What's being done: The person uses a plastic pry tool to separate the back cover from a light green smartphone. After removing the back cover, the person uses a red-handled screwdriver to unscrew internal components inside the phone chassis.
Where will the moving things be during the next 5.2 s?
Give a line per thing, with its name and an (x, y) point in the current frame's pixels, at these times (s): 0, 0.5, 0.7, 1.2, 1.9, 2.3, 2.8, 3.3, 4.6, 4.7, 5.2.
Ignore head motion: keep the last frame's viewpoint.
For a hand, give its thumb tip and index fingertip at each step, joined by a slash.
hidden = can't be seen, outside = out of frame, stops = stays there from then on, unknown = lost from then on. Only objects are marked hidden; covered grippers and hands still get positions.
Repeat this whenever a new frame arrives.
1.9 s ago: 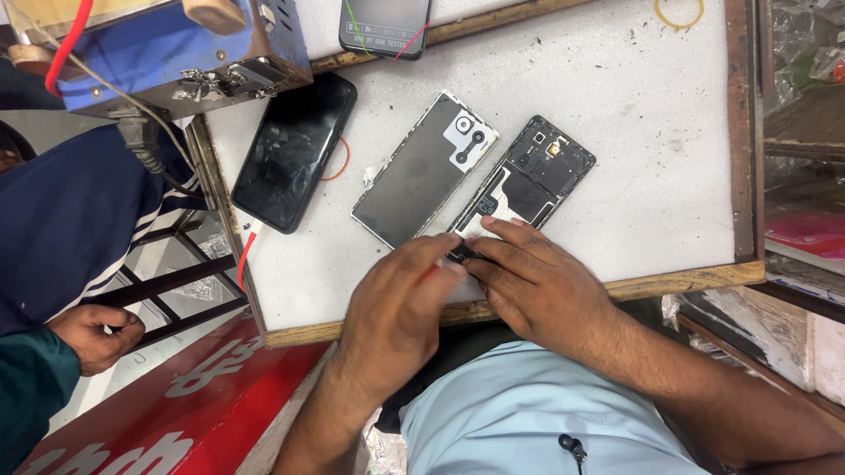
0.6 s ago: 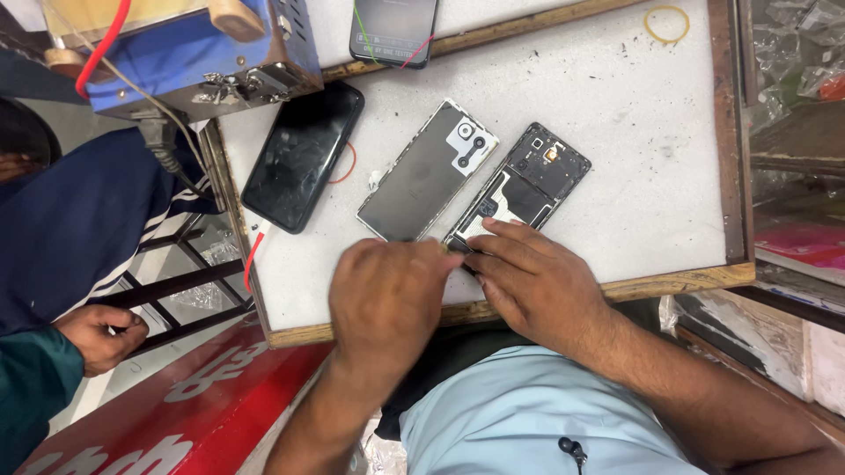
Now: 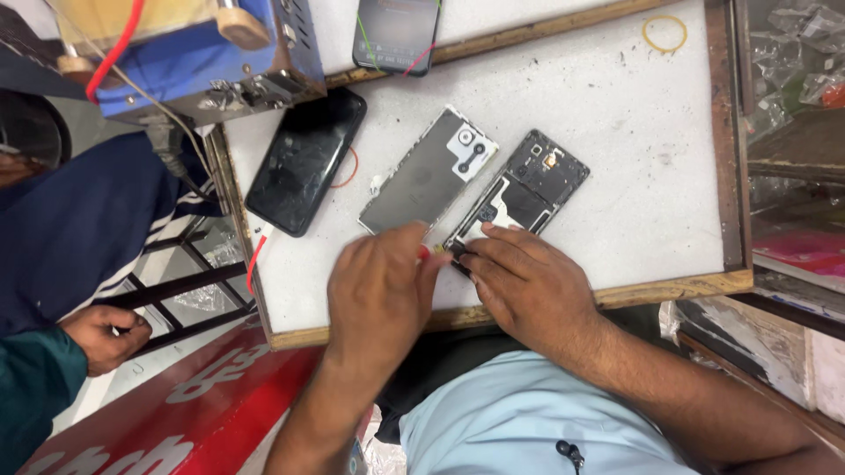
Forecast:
red-handled screwdriver: (425, 253) (419, 263) (391, 273) (351, 282) (399, 265) (454, 276) (403, 261) (355, 284) (412, 278) (413, 279) (462, 270)
left hand: (444, 261)/(436, 236) (443, 257)/(409, 244) (423, 258)/(376, 252) (376, 267)/(326, 265) (422, 257)/(380, 244) (459, 271)/(457, 256) (435, 245)/(391, 239) (379, 271)/(333, 268) (431, 272)/(395, 260) (433, 272)/(400, 262) (469, 279)/(468, 257)
right hand: (479, 282)/(467, 260) (476, 277)/(465, 252) (478, 271)/(454, 245) (452, 270)/(451, 255) (458, 209)/(442, 189) (494, 265)/(477, 238) (472, 268)/(455, 239) (460, 257)/(459, 244) (505, 283)/(490, 262) stops

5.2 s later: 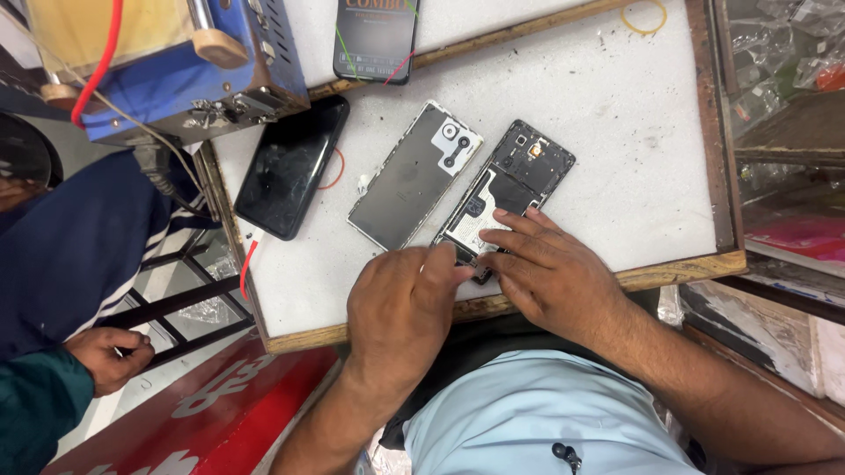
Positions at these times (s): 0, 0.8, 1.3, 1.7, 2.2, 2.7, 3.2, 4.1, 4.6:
red-handled screwdriver: (452, 268) (445, 266) (450, 262) (445, 282) (372, 291) (346, 301) (410, 280) (436, 271) (445, 279)
left hand: (460, 277)/(456, 255) (455, 283)/(450, 261) (462, 278)/(455, 256) (455, 287)/(457, 263) (392, 281)/(348, 273) (363, 292)/(320, 285) (427, 276)/(395, 262) (451, 269)/(431, 246) (456, 277)/(464, 257)
right hand: (501, 278)/(485, 258) (527, 290)/(519, 246) (494, 298)/(479, 265) (488, 287)/(473, 259) (462, 290)/(462, 270) (466, 275)/(457, 254) (436, 204)/(430, 185) (519, 282)/(503, 268) (520, 276)/(502, 266)

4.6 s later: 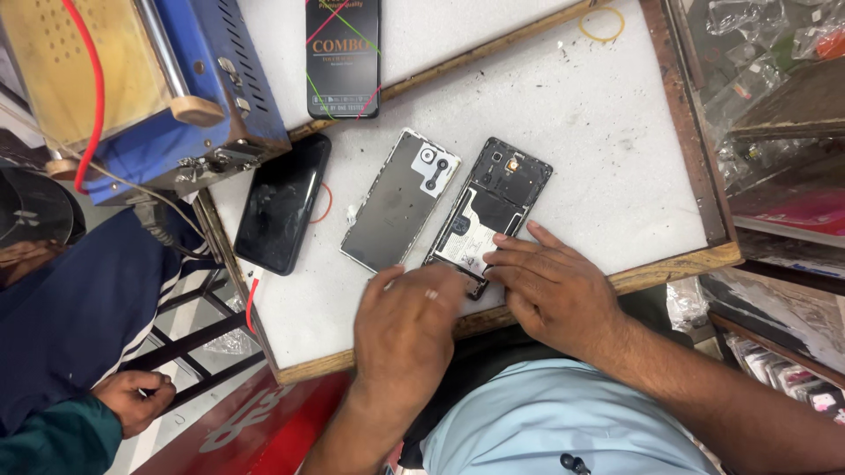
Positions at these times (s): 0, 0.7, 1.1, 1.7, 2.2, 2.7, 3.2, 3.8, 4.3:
red-handled screwdriver: (433, 293) (433, 287) (419, 290) (397, 295) (344, 321) (363, 317) (399, 284) stops
left hand: (445, 290)/(449, 270) (447, 292)/(451, 270) (455, 289)/(451, 259) (423, 285)/(379, 271) (369, 305)/(319, 302) (385, 308)/(333, 294) (412, 298)/(374, 246) (412, 293)/(384, 246) (412, 293)/(385, 244)
right hand: (513, 283)/(495, 274) (496, 289)/(483, 277) (490, 281)/(473, 256) (471, 281)/(455, 261) (478, 269)/(459, 252) (484, 263)/(455, 247) (479, 272)/(467, 259) (474, 276)/(472, 264) (468, 269)/(455, 253)

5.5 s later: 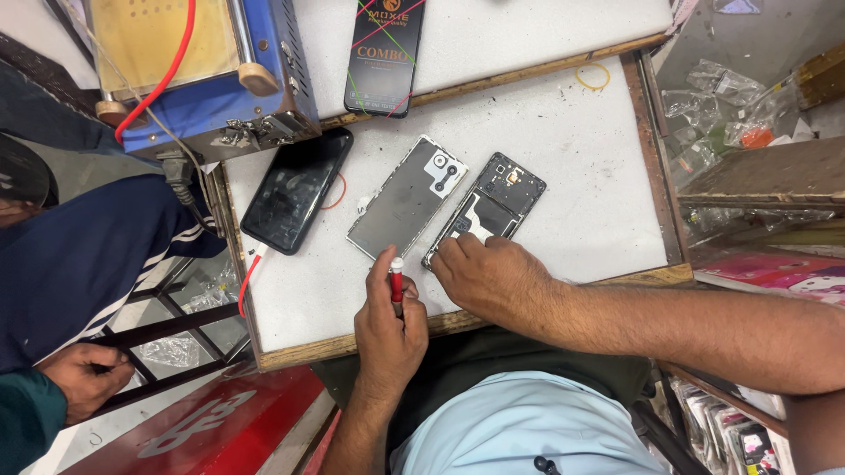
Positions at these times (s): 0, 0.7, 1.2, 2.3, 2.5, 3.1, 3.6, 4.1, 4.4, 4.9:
red-handled screwdriver: (396, 284) (411, 278) (435, 259) (431, 265) (435, 265) hidden hidden hidden hidden (382, 274)
left hand: (407, 293)/(388, 249) (432, 297)/(399, 246) (453, 282)/(421, 230) (436, 270)/(427, 249) (446, 273)/(432, 258) (443, 271)/(432, 251) (440, 273)/(435, 248) (443, 267)/(437, 243) (448, 269)/(435, 244) (401, 270)/(372, 248)
right hand: (464, 275)/(463, 261) (469, 286)/(461, 266) (552, 212)/(547, 175) (533, 215)/(532, 186) (533, 220)/(531, 191) (474, 285)/(462, 261) (473, 282)/(463, 259) (472, 282)/(463, 257) (471, 276)/(463, 255) (458, 283)/(442, 265)

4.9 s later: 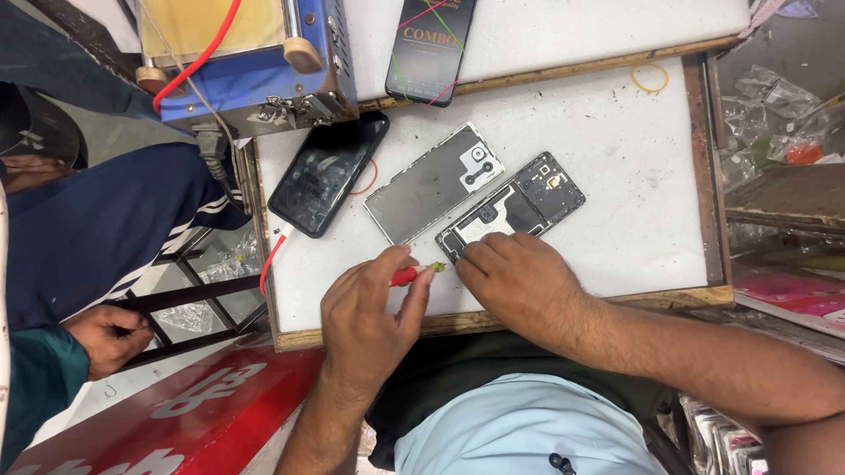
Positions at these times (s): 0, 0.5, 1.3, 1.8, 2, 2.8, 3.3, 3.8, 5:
red-handled screwdriver: (409, 274) (423, 291) (452, 292) (469, 292) (476, 292) (449, 291) (484, 295) (481, 304) (402, 289)
left hand: (428, 271)/(403, 247) (440, 289)/(416, 265) (478, 295)/(479, 278) (471, 303)/(486, 284) (476, 305)/(478, 279) (461, 291)/(452, 264) (487, 307)/(495, 284) (483, 309)/(492, 283) (430, 283)/(392, 266)
right hand: (484, 287)/(469, 267) (470, 269)/(466, 253) (497, 248)/(486, 228) (524, 326)/(537, 322) (510, 415)/(511, 400) (506, 293)/(487, 265) (502, 294)/(483, 267) (502, 299)/(480, 269) (491, 301)/(476, 277)

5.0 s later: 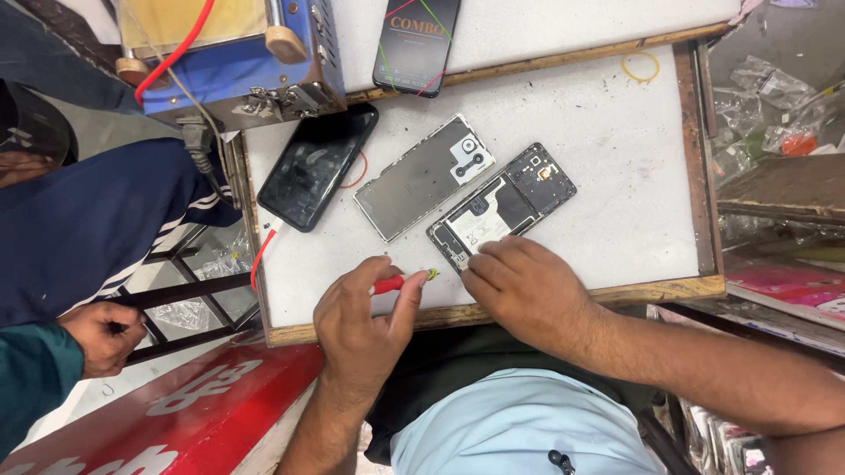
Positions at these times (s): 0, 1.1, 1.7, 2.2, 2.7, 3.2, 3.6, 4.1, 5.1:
red-handled screwdriver: (393, 282) (438, 277) (448, 279) (450, 278) (453, 276) (489, 264) (494, 270) (481, 254) (382, 268)
left hand: (422, 276)/(383, 259) (460, 275)/(433, 251) (469, 278)/(447, 251) (470, 277)/(450, 251) (472, 279)/(460, 255) (497, 280)/(494, 262) (487, 289)/(501, 266) (474, 287)/(487, 259) (416, 257)/(375, 249)
right hand: (485, 294)/(470, 270) (428, 184)/(438, 167) (486, 230)/(471, 212) (505, 282)/(492, 258) (506, 279)/(494, 258) (507, 281)/(498, 263) (507, 280)/(496, 257) (505, 279)/(498, 260) (460, 249)/(458, 234)

